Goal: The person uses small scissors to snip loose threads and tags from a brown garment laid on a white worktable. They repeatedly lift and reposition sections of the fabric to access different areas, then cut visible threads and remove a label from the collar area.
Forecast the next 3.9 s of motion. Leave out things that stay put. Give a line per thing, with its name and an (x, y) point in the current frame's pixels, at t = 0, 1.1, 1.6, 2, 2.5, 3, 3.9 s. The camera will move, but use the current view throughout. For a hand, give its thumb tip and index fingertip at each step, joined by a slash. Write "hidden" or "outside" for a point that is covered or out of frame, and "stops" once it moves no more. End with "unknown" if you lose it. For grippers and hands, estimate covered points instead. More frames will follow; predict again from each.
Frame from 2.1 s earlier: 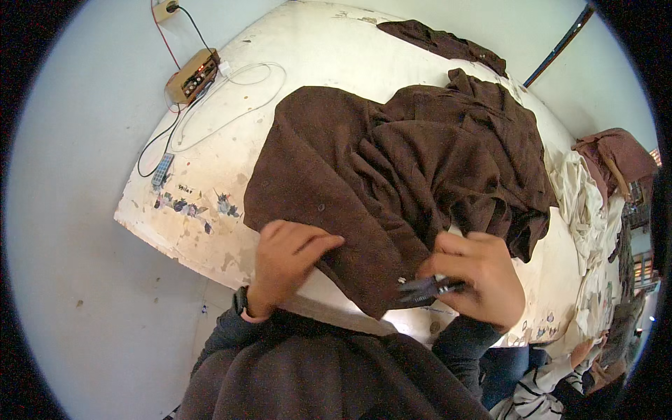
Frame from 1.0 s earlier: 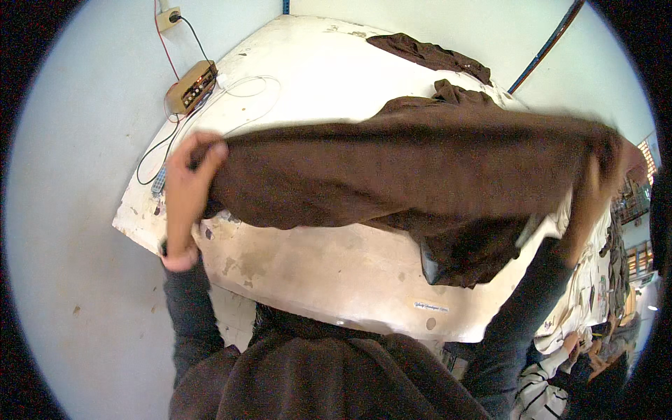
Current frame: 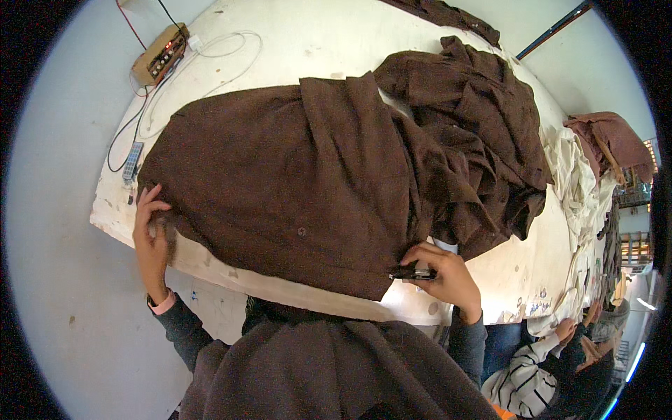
brown button shirt with grey lining: (310, 184) (285, 186) (277, 186) (180, 187) (180, 187) (180, 187) (259, 184)
small black thread snips: (413, 274) (328, 241) (340, 240) (335, 241) (245, 213) (199, 207) (395, 275)
left hand: (160, 214)/(165, 205) (184, 212)/(190, 203) (170, 248)/(170, 238) (122, 388)/(65, 281) outside/(127, 403) outside/(136, 371) (183, 241)/(175, 236)
right hand: (404, 283)/(407, 262) (321, 240)/(333, 234) (330, 240)/(343, 236) (326, 237)/(336, 234) (242, 224)/(242, 208) (203, 210)/(197, 200) (377, 295)/(381, 265)

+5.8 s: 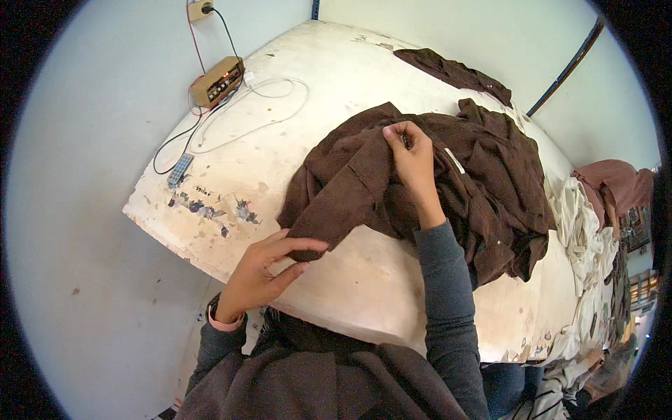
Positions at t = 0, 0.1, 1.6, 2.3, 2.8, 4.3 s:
brown button shirt with grey lining: (383, 178) (383, 180) (373, 193) (367, 186) (382, 181) (367, 212)
small black thread snips: (405, 140) (402, 141) (336, 297) (337, 249) (340, 237) (410, 225)
left hand: (294, 262)/(306, 249) (306, 267)/(318, 240) (293, 259)/(280, 231) (291, 253)/(280, 219) (275, 247)/(271, 219) (365, 238)/(374, 195)
right hand: (385, 129)/(388, 133) (381, 136)/(389, 135) (315, 305)/(316, 301) (328, 259)/(331, 241) (333, 244)/(344, 219) (377, 233)/(377, 221)

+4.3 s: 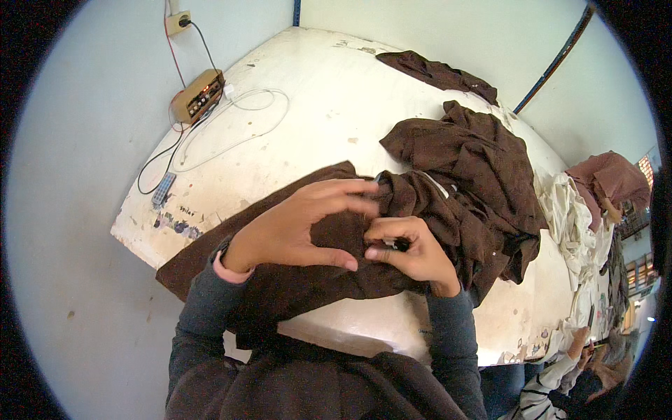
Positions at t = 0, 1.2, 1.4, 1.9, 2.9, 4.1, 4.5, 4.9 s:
brown button shirt with grey lining: (352, 233) (349, 209) (348, 226) (348, 223) (343, 235) (353, 220) (341, 214) (348, 246)
small black thread snips: (397, 244) (412, 217) (394, 210) (385, 227) (363, 236) (400, 230) (372, 233) (389, 218)
left hand: (350, 261)/(358, 216) (360, 267)/(365, 250) (358, 244)/(366, 213) (356, 242)/(364, 206) (353, 249)/(367, 215) (349, 232)/(352, 178) (350, 226)/(356, 180) (347, 235)/(367, 221)
right hand: (363, 254)/(362, 241) (390, 207)/(394, 209) (381, 211)/(397, 203) (367, 226)/(382, 222) (348, 236)/(367, 222) (368, 223)/(381, 224) (373, 237)/(368, 219) (372, 216)/(382, 204)

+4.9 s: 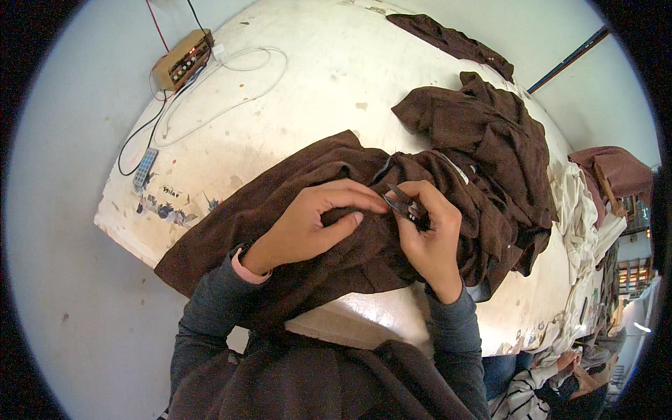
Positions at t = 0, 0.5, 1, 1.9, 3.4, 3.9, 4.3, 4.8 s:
brown button shirt with grey lining: (357, 236) (352, 236) (329, 209) (355, 137) (330, 141) (323, 147) (312, 154) (308, 158)
small black thread snips: (406, 207) (386, 214) (449, 194) (527, 107) (428, 241) (402, 226) (396, 226) (404, 228)
left hand: (356, 223)/(380, 207) (346, 211)/(377, 182) (227, 105)/(222, 78) (217, 113)/(209, 67) (175, 210)/(171, 208) (327, 245)/(325, 216) (229, 224)/(213, 199) (235, 234)/(220, 202)
right hand: (387, 203)/(399, 189) (371, 214)/(394, 199) (416, 199)/(438, 173) (525, 98)/(543, 81) (401, 245)/(407, 242) (373, 236)/(373, 231) (385, 230)/(387, 205) (388, 232)/(393, 213)

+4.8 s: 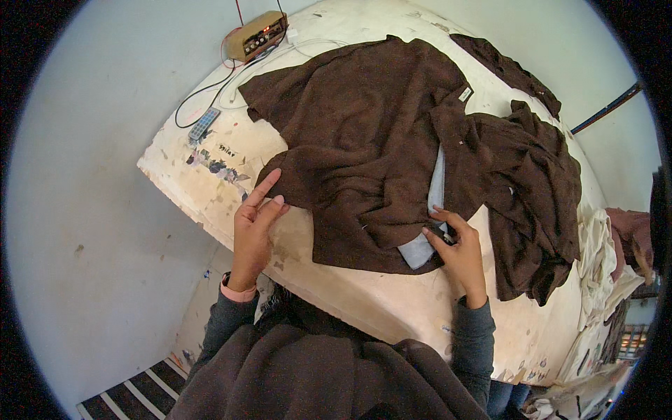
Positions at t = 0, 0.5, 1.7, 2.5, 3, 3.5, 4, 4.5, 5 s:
brown button shirt with grey lining: (368, 147) (365, 152) (366, 161) (369, 173) (362, 178) (345, 198) (371, 190) (369, 194) (357, 197)
small black thread snips: (441, 232) (445, 231) (402, 290) (441, 327) (423, 280) (421, 280) (543, 242) (538, 269) (468, 272)
left hand: (285, 201)/(275, 170) (305, 221)/(290, 168) (347, 273)/(326, 225) (345, 284)/(322, 225) (286, 292)/(301, 250) (233, 243)/(233, 225) (308, 272)/(280, 199) (213, 197)/(210, 189) (250, 231)/(250, 222)
right hand: (426, 232)/(434, 216) (429, 230)/(437, 216) (377, 279)/(378, 263) (409, 315)/(409, 314) (411, 278)/(426, 253) (411, 278)/(406, 254) (534, 252)/(541, 230) (534, 261)/(543, 245) (466, 277)/(456, 244)

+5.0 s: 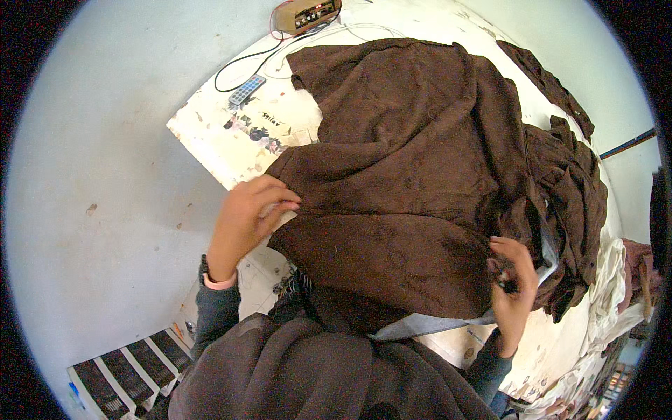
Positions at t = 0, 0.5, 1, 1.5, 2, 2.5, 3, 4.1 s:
brown button shirt with grey lining: (410, 184) (411, 183) (412, 180) (417, 178) (420, 187) (430, 179) (432, 184) (445, 161)
small black thread snips: (504, 276) (399, 259) (309, 205) (451, 208) (491, 258) (486, 262) (485, 264) (494, 263)
left hand: (288, 206)/(289, 196) (302, 203)/(293, 198) (293, 190)/(290, 187) (298, 197)/(294, 170) (314, 230)/(307, 154) (432, 234)/(446, 226) (423, 154)/(419, 160) (458, 255)/(490, 213)
right hand: (501, 282)/(497, 247) (399, 263)/(392, 236) (304, 208)/(318, 198) (434, 211)/(455, 197) (471, 261)/(497, 239) (471, 260)/(489, 244) (471, 262)/(488, 247) (470, 249)/(464, 253)

